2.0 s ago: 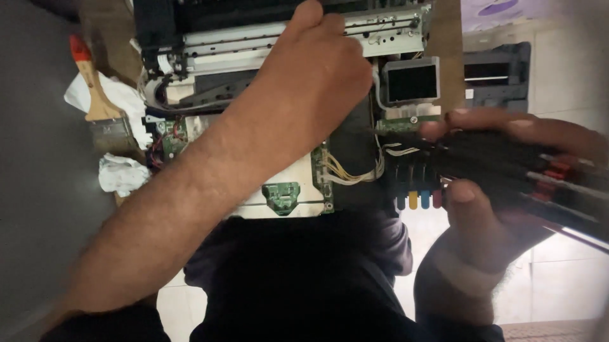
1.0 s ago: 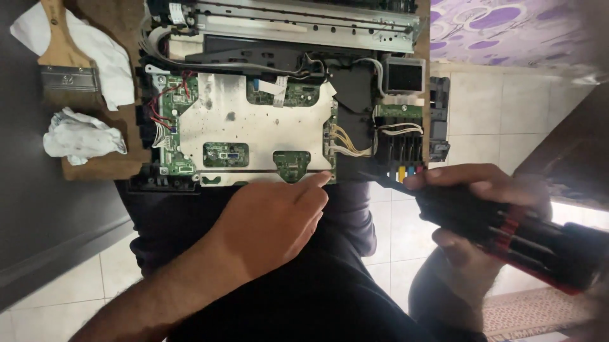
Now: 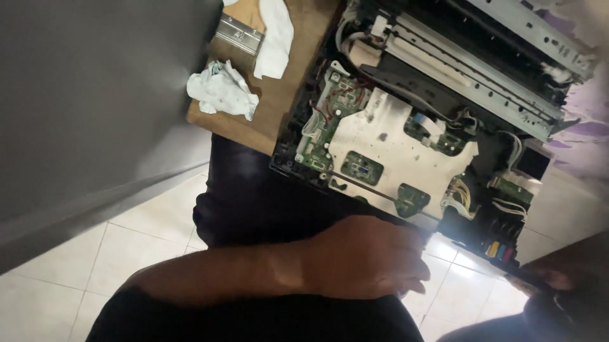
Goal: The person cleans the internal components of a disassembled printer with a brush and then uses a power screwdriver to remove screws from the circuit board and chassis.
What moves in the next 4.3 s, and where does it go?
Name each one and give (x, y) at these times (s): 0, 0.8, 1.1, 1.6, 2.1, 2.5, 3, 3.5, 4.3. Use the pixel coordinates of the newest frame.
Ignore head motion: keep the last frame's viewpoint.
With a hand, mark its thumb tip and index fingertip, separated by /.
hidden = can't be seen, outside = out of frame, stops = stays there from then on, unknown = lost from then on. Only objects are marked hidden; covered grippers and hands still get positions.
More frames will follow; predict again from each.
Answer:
black and red multi-bit screwdriver: (511, 294) (371, 224) (360, 208) (378, 224) (346, 277) (323, 249) (320, 241) (318, 242) (535, 222)
left hand: (421, 283)/(414, 281) (318, 180)/(310, 174) (312, 172)/(299, 175) (317, 183)/(299, 192) (322, 200)/(325, 177) (331, 193)/(314, 202) (326, 178)/(319, 197) (307, 168)/(311, 180) (304, 180)/(315, 173)

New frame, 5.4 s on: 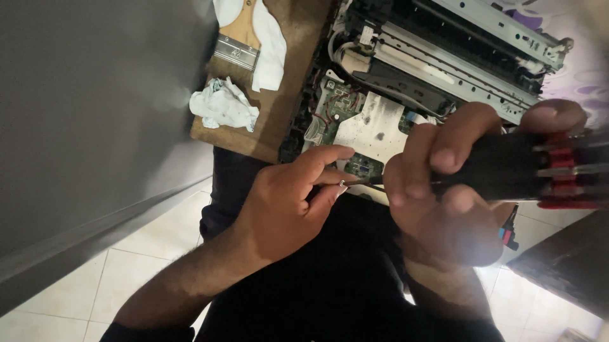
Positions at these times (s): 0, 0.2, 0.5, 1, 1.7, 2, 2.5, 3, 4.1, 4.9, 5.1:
black and red multi-bit screwdriver: (528, 169) (516, 179) (499, 177) (479, 170) (486, 190) (452, 182) (436, 182) (427, 177) (399, 188) (403, 197) (411, 182)
small silver screw: (342, 182) (341, 181) (337, 171) (328, 177) hidden hidden hidden hidden hidden hidden hidden
left hand: (340, 188)/(350, 153) (339, 187)/(348, 151) (336, 174)/(343, 147) (311, 168)/(334, 146) (341, 171)/(352, 106) (343, 170)/(348, 93) (346, 171)/(336, 82) (345, 168)/(332, 80) (343, 169)/(335, 85) (353, 195)/(357, 182) (356, 194)/(356, 181)
right hand: (451, 198)/(536, 123) (432, 209)/(514, 130) (404, 183)/(488, 130) (402, 188)/(463, 132) (458, 174)/(440, 178) (382, 197)/(433, 152) (358, 193)/(401, 152) (354, 188)/(394, 147) (322, 194)/(377, 157) (394, 239)/(423, 180) (375, 197)/(463, 145)

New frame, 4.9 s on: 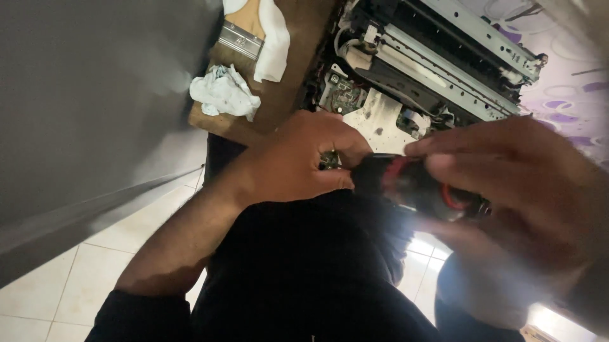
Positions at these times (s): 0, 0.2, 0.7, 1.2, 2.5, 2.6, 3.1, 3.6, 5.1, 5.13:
black and red multi-bit screwdriver: (414, 183) (423, 170) (418, 176) (419, 178) (405, 166) (387, 173) (397, 180) (402, 165) (390, 172) (386, 173)
left hand: (362, 183)/(367, 171) (365, 182)/(365, 170) (360, 183)/(356, 176) (361, 184)/(357, 174) (356, 174)/(353, 167) (350, 169)/(344, 171) (366, 172)/(362, 171) (354, 167)/(351, 172) (361, 174)/(360, 177) (360, 173)/(354, 179)
right hand: (406, 222)/(440, 165) (392, 181)/(476, 134) (382, 206)/(419, 148) (373, 221)/(417, 149) (359, 199)/(423, 140) (374, 205)/(397, 129) (394, 203)/(404, 153) (394, 187)/(413, 141) (388, 207)/(401, 168) (390, 208)/(400, 172)

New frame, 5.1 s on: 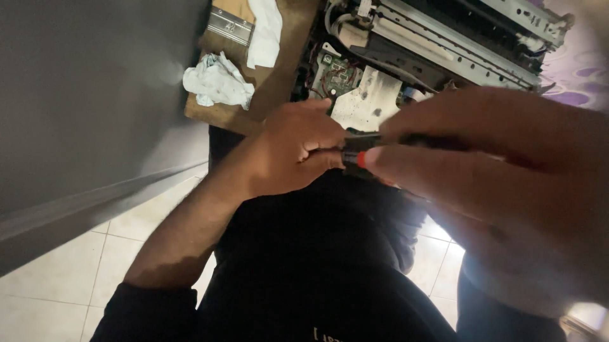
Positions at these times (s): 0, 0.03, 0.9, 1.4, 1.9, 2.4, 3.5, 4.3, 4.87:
black and red multi-bit screwdriver: (373, 155) (369, 156) (388, 161) (402, 161) (409, 166) (404, 168) (428, 159) outside outside
left hand: (349, 159)/(348, 162) (348, 158)/(342, 164) (354, 158)/(357, 161) (353, 160)/(346, 164) (357, 160)/(350, 164) (354, 157)/(348, 158) (357, 160)/(353, 144) (310, 129)/(350, 100) (366, 119)/(378, 102)
right hand: (364, 192)/(372, 150) (366, 193)/(372, 154) (377, 213)/(440, 121) (369, 207)/(423, 127) (364, 205)/(409, 136) (353, 197)/(391, 140) (360, 177)/(384, 122) (583, 160)/(604, 138) (571, 150)/(586, 132)

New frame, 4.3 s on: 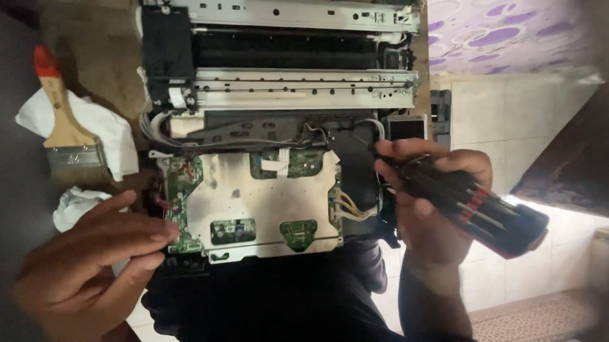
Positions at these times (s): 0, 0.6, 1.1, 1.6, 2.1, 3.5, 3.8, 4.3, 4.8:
black and red multi-bit screwdriver: (466, 203) (452, 190) (490, 231) outside outside outside (478, 315) (445, 305) (437, 312)
small silver screw: hidden (332, 136) (356, 159) (361, 235) (335, 220) hidden hidden hidden hidden
left hand: (145, 262)/(158, 230) (186, 239)/(187, 220) (233, 232)/(231, 210) (364, 233)/(366, 186) (342, 230)/(326, 224) (347, 258)/(346, 234) (324, 243)/(323, 248) (322, 259)/(325, 241) (322, 260)/(329, 238)
right hand: (418, 209)/(441, 167) (404, 198)/(424, 162) (434, 236)/(454, 192) outside/(523, 309) outside/(482, 313) outside/(488, 293) (432, 330)/(439, 268) (400, 319)/(410, 261) (388, 317)/(401, 264)

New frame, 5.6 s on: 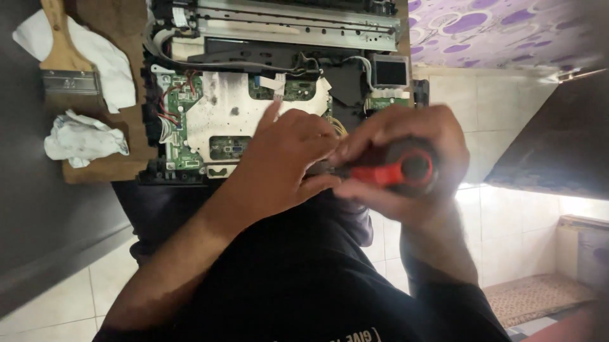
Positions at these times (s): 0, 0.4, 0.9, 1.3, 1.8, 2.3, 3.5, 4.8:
black and red multi-bit screwdriver: (390, 169) (399, 150) (394, 158) (397, 150) (391, 159) (392, 164) (403, 149) (435, 47)
left hand: (339, 185)/(336, 155) (362, 171)/(337, 164) (350, 163)/(348, 160) (362, 167)/(352, 163) (360, 166)/(354, 163) (358, 164)/(342, 168) (355, 165)/(352, 159) (278, 143)/(278, 128)
right hand: (339, 197)/(385, 140) (404, 174)/(419, 113) (396, 164)/(388, 137) (381, 175)/(393, 111) (402, 188)/(393, 131) (396, 183)/(387, 141) (347, 186)/(401, 99) (377, 55)/(403, 27)

